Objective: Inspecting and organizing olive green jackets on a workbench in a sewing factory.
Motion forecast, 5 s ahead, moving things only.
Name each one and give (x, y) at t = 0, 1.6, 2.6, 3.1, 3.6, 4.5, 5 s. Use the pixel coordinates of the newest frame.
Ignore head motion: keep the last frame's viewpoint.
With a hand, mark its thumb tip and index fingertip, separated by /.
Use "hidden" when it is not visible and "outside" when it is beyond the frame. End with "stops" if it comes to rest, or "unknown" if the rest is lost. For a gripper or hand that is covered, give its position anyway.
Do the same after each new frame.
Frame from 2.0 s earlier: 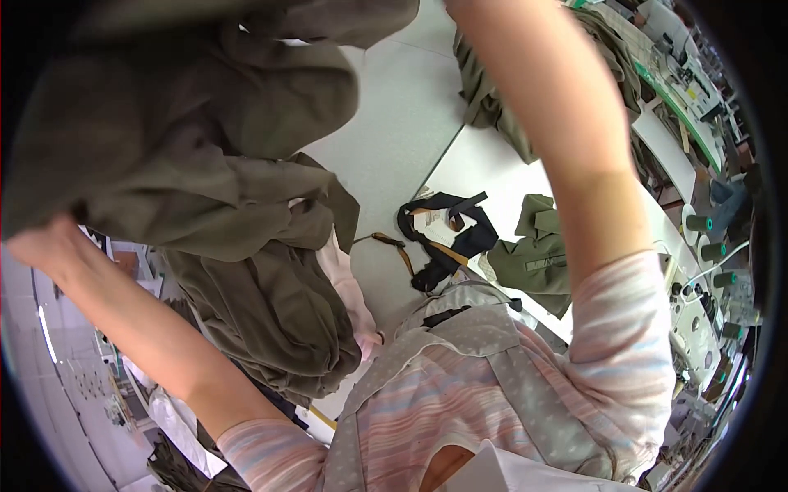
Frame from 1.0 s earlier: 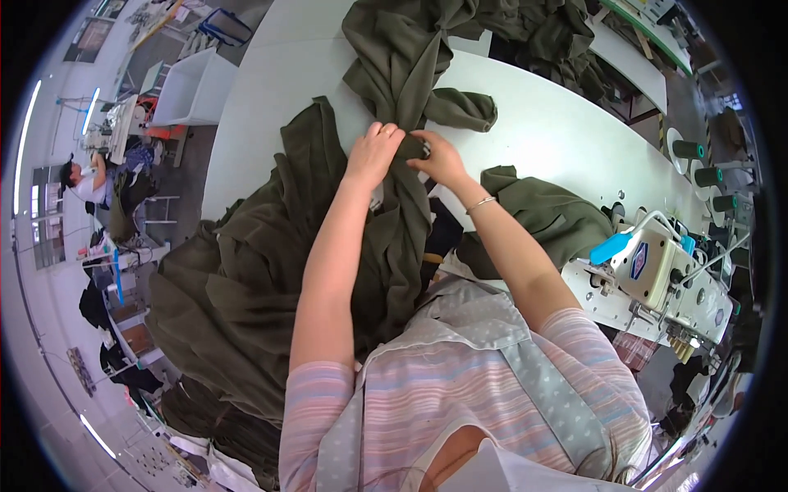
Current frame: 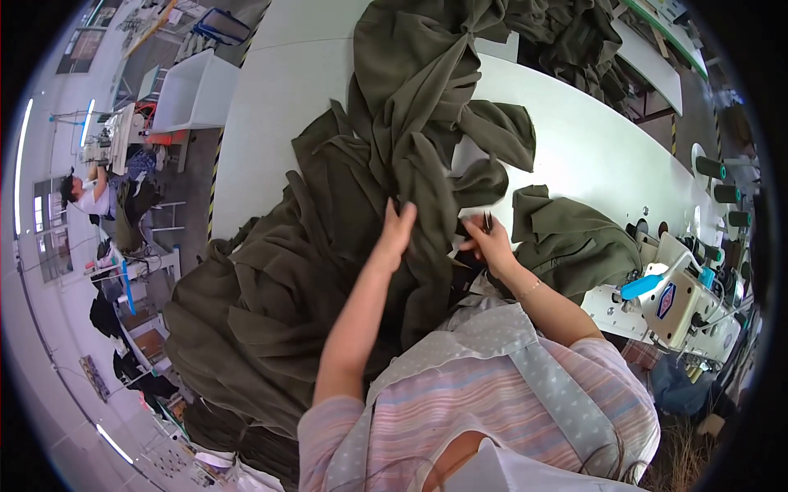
olive green jacket: (412, 172) (376, 281) (210, 304) (213, 325) (135, 475) (301, 433) (303, 415)
thread snips: (486, 224) hidden hidden hidden hidden hidden (309, 366)
left hand: (409, 201)/(395, 192) (370, 391)/(362, 378) unknown
right hand: (471, 217)/(473, 215) (411, 320)/(414, 291) unknown

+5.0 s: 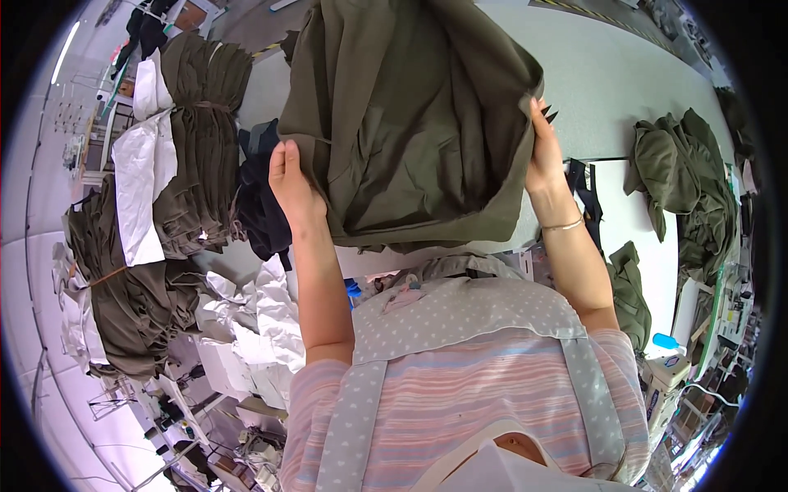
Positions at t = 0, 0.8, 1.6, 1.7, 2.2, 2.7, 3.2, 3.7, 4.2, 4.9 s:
olive green jacket: (406, 129) (409, 94) (400, 36) (410, 29) (441, 76) stops
olive green jacket: (667, 170) (667, 170) (667, 170) (667, 170) (667, 170) (667, 170) (667, 170) (671, 176) (658, 201) (614, 147)
thread snips: (547, 116) hidden hidden hidden hidden (597, 193) (591, 199) hidden hidden hidden
left hand: (290, 145)/(292, 138) (424, 199)/(424, 173) (392, 204)/(394, 182) (387, 199)/(390, 180) (345, 79)/(340, 51) outside (344, 26)/(338, 5) (499, 28)/(519, 4) (523, 5)/(525, 5) unknown
right hand: (533, 100)/(514, 89) (439, 132)/(428, 121) (308, 16)/(317, 9) (313, 15)/(323, 9) (573, 140)/(564, 144) (603, 184)/(591, 183) (594, 194)/(583, 194) (648, 191)/(649, 191) (674, 178)/(685, 176) (644, 181)/(652, 175)

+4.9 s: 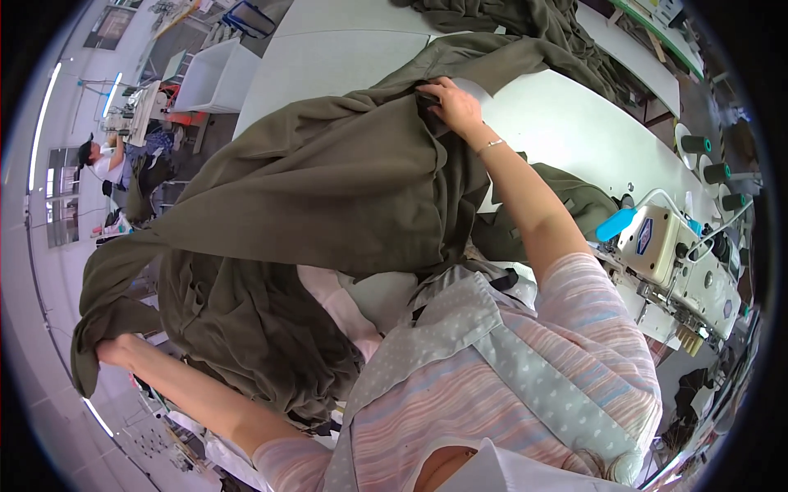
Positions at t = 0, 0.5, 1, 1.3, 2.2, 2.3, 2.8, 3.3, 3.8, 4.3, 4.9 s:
olive green jacket: (345, 191) (344, 197) (347, 229) (349, 237) (362, 242) (374, 237) (357, 178) (308, 129) (322, 171) (328, 134) (322, 78)
thread snips: hidden (410, 91) (325, 174) (355, 243) (413, 196) (423, 100) (461, 73) (519, 37) hidden hidden hidden
left hand: (80, 331)/(79, 308) (123, 270)/(112, 259) (312, 224)/(311, 214) (334, 233)/(337, 220) (343, 289)/(346, 282) (332, 282)/(333, 276) (222, 200)/(225, 193) (205, 320)/(189, 310) (335, 193)/(312, 177) (271, 161)/(281, 166) (257, 218)/(256, 224)
right hand: (428, 106)/(426, 88) (399, 105)/(402, 100) (309, 195)/(309, 187) (346, 227)/(348, 244) (387, 177)/(390, 182) (409, 124)/(407, 118) outside (491, 23)/(484, 10) (343, 113)/(309, 111) (383, 129)/(368, 143) outside

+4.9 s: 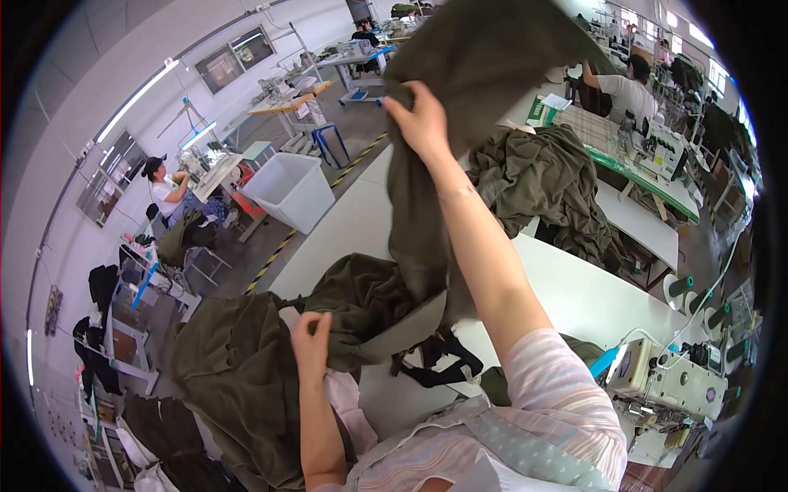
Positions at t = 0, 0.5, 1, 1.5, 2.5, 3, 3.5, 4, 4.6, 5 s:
olive green jacket: (419, 234) (373, 307) (376, 305) (386, 295) (395, 299) (386, 314) (406, 304) (402, 330) (344, 274) (187, 256)
thread snips: hidden hidden hidden (433, 258) (423, 321) (435, 332) (446, 341) (456, 350) hidden hidden
left hand: (329, 318)/(325, 322) (260, 369)/(247, 351) (270, 348)/(273, 335) (405, 295)/(399, 290) (408, 322)/(412, 302) (301, 302)/(296, 291) (258, 335)/(252, 333) (355, 380)/(354, 369) (199, 263)/(196, 256) unknown
right hand: (391, 109)/(408, 92) (433, 267)/(431, 264) (430, 260)/(427, 256) (431, 261)/(422, 256) (418, 307)/(417, 322) (415, 304)/(410, 295) (514, 183)/(515, 177) (451, 355)/(451, 343) (460, 126)/(446, 114) unknown

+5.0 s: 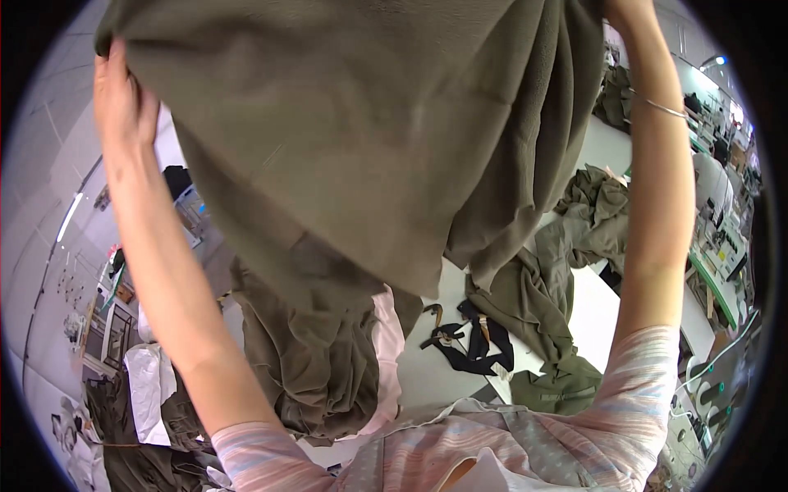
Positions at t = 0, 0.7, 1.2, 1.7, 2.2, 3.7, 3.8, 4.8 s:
olive green jacket: (369, 135) (363, 249) (142, 219) (305, 307) stops
olive green jacket: (536, 289) (536, 289) (536, 289) (536, 289) (536, 289) (547, 263) (559, 249) (385, 317)
left hand: (125, 44)/(138, 25) (220, 42)/(229, 38) unknown
right hand: outside (407, 147)/(385, 138) (239, 160)/(238, 152) (395, 272)/(396, 272) (475, 319)/(469, 316) (554, 336)/(564, 332) (526, 314)/(533, 315) (468, 335)/(464, 327)

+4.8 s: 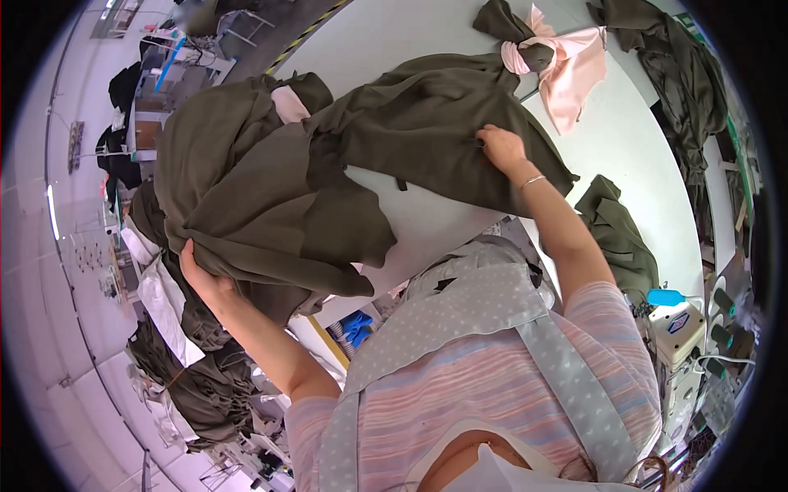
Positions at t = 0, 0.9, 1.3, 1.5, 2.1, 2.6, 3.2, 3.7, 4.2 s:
olive green jacket: (363, 148) (375, 147) (403, 145) (425, 149) (443, 158) (471, 145) (456, 131) (484, 140) (394, 219)
thread snips: hidden hidden hidden (448, 190) (460, 206) hidden hidden hidden hidden
left hand: (189, 239)/(192, 226) (334, 163)/(330, 153) (418, 169)/(422, 160) (433, 181)/(437, 160) (436, 188)/(439, 163) (418, 163)/(413, 148) (244, 155)/(243, 148) (216, 201)/(218, 193) (182, 272)/(168, 266)
right hand: (485, 145)/(478, 135) (504, 142)/(495, 136) (557, 97)/(564, 95) (452, 174)/(448, 189) (450, 175)/(450, 191) (544, 110)/(560, 105) (477, 225)/(476, 223) (560, 142)/(562, 130) (437, 175)/(431, 155)

